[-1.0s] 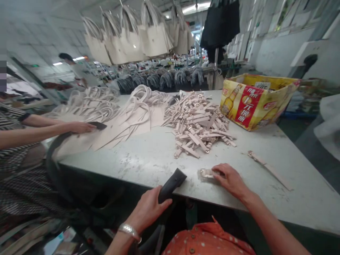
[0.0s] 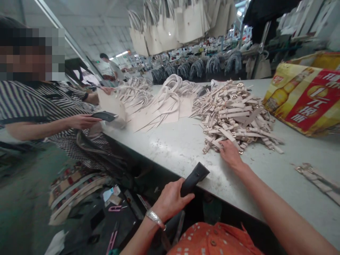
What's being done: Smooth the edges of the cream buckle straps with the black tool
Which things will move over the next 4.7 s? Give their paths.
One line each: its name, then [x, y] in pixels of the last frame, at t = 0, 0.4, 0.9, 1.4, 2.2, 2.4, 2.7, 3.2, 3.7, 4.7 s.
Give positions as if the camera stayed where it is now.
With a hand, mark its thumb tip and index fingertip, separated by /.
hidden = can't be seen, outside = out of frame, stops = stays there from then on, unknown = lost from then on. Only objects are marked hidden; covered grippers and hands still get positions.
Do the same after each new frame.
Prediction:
black handheld trimming tool: [194, 178] [197, 181] [221, 184] [238, 180] [241, 179] [245, 180] [244, 175] [243, 174] [241, 162] [196, 175]
cream buckle strap: [220, 147] [227, 181] [246, 188] [257, 189] [261, 189] [263, 189] [261, 187] [255, 185] [227, 178] [225, 177]
left hand: [192, 195]/[188, 192] [194, 198]/[189, 195] [215, 200]/[207, 192] [231, 190]/[223, 183] [233, 189]/[225, 182] [238, 190]/[229, 183] [238, 187]/[228, 180] [239, 187]/[228, 183] [238, 176]/[228, 171] [190, 188]/[184, 184]
right hand: [218, 146]/[217, 143] [237, 187]/[230, 181] [254, 193]/[252, 188] [259, 193]/[259, 189] [264, 190]/[263, 189] [263, 190]/[262, 189] [265, 191]/[262, 190] [258, 192]/[255, 189] [232, 195]/[228, 182] [215, 179]/[214, 177]

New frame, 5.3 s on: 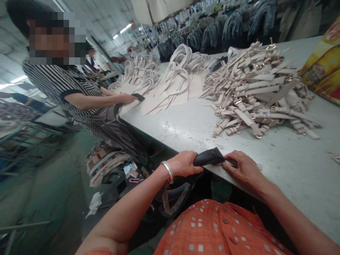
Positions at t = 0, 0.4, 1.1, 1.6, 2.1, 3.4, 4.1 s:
black handheld trimming tool: [208, 158] [203, 160] [215, 162] stops
cream buckle strap: [236, 164] [237, 161] [247, 164] [243, 165] [244, 166] [243, 165] [248, 164]
left hand: [203, 171]/[197, 167] [197, 174]/[190, 170] [208, 174]/[201, 169] [206, 173]/[201, 169] [206, 173]/[201, 168] [204, 173]/[199, 169] [206, 172]/[202, 168]
right hand: [224, 165]/[224, 161] [237, 162]/[236, 160] [236, 166]/[235, 163] [238, 166]/[235, 165] [237, 167]/[235, 165] [237, 164]/[235, 157] [237, 166]/[232, 155]

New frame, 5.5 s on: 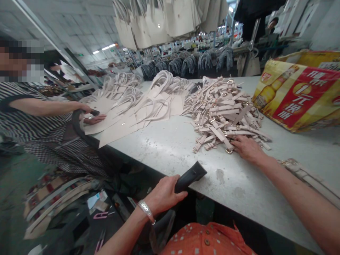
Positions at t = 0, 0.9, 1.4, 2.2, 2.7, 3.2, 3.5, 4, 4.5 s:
black handheld trimming tool: [190, 176] [200, 180] [200, 179] [199, 179] [201, 177] [202, 176] [200, 177] [201, 177] [206, 177]
left hand: [186, 193]/[181, 191] [193, 194]/[188, 190] [193, 192]/[187, 189] [191, 193]/[186, 189] [193, 190]/[188, 185] [195, 190]/[190, 186] [192, 190]/[188, 186] [195, 192]/[190, 189] [197, 190]/[193, 185]

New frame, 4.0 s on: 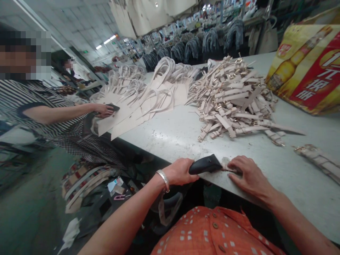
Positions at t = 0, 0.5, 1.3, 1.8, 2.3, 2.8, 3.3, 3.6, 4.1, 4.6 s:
black handheld trimming tool: [205, 165] [209, 165] [217, 165] [219, 157] [223, 161] [208, 160] [205, 158] [206, 165] [216, 166] [223, 166]
cream buckle strap: [235, 171] [239, 171] [239, 170] [238, 166] [241, 167] [238, 167] [236, 167] [237, 173] [242, 174] [244, 173]
left hand: [198, 179]/[194, 176] [201, 177]/[196, 172] [208, 174]/[204, 169] [210, 170]/[205, 165] [212, 170]/[207, 166] [198, 171]/[195, 168] [198, 172]/[195, 169] [197, 178]/[193, 174] [205, 178]/[201, 174] [211, 177]/[207, 173]
right hand: [231, 173]/[229, 169] [229, 166]/[230, 170] [235, 164]/[232, 165] [242, 168]/[237, 162] [241, 167]/[236, 161] [233, 165]/[232, 164] [235, 167]/[235, 168] [235, 174]/[232, 174] [235, 173]/[235, 164] [237, 173]/[235, 155]

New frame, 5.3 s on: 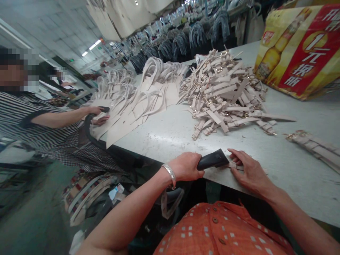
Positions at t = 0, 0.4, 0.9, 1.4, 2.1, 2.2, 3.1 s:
black handheld trimming tool: [212, 160] [208, 157] [211, 157] [204, 168] [204, 166] [209, 163] [200, 161]
cream buckle strap: [237, 166] [236, 166] [235, 165] [236, 169] [235, 168] [234, 168] outside
left hand: [204, 174]/[199, 169] [200, 171]/[196, 168] [204, 171]/[200, 168] [194, 184]/[191, 180] [197, 178]/[195, 177] [201, 176]/[199, 175] [194, 175]/[191, 175]
right hand: [234, 167]/[228, 151] [232, 167]/[229, 156] [232, 165]/[231, 164] [233, 171]/[230, 169] [233, 170]/[230, 169] [233, 170]/[230, 169] [276, 131]/[275, 126]

